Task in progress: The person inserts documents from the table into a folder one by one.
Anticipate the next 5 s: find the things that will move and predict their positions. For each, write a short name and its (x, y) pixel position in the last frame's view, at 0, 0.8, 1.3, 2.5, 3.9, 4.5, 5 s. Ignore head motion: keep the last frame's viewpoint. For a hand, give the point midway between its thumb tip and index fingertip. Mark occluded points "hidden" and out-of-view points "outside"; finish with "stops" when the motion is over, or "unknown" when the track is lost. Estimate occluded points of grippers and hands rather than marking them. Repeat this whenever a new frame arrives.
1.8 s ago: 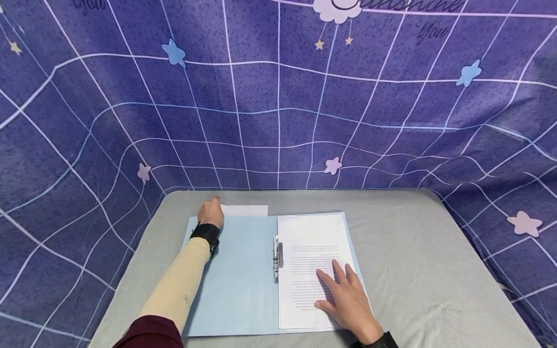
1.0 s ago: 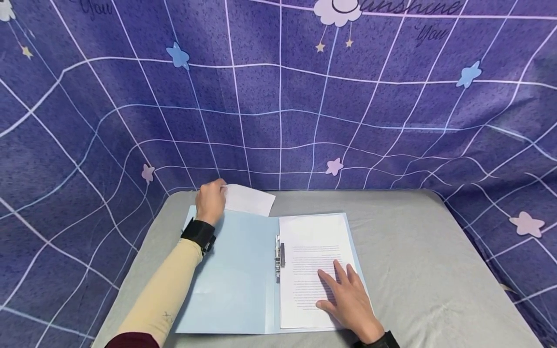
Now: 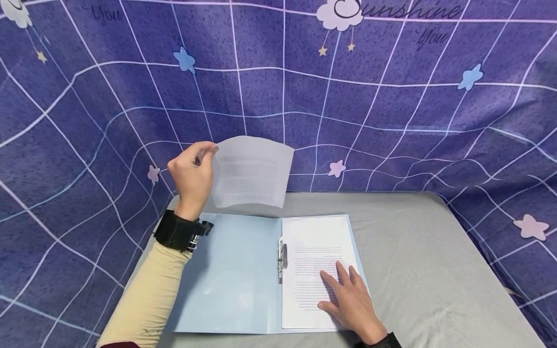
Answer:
white printed sheet of paper: (250, 173) (294, 205) (306, 233) (333, 236) (328, 256) (320, 262) (320, 267)
left hand: (209, 144) (240, 170) (256, 187) (270, 240) (271, 282) stops
right hand: (316, 290) (339, 250) (343, 256) (366, 257) (361, 270) (350, 276) (350, 282)

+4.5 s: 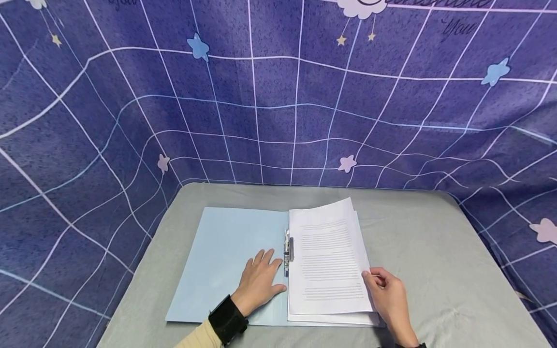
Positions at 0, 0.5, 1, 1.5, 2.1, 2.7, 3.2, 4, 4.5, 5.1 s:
left hand: (278, 275) (278, 276) (278, 276) (278, 275) (278, 276) (277, 265) (280, 238) (285, 235) (285, 245) (283, 263)
right hand: (358, 273) (358, 279) (361, 269) (329, 272) (322, 282) stops

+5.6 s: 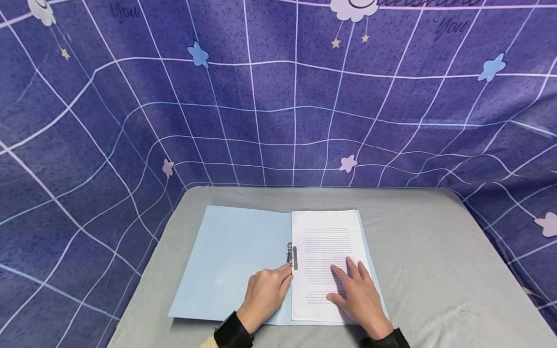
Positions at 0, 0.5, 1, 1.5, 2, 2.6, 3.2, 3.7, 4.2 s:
left hand: (287, 272) (288, 279) (289, 280) (289, 280) (290, 286) (287, 274) (207, 244) (205, 248) (198, 226)

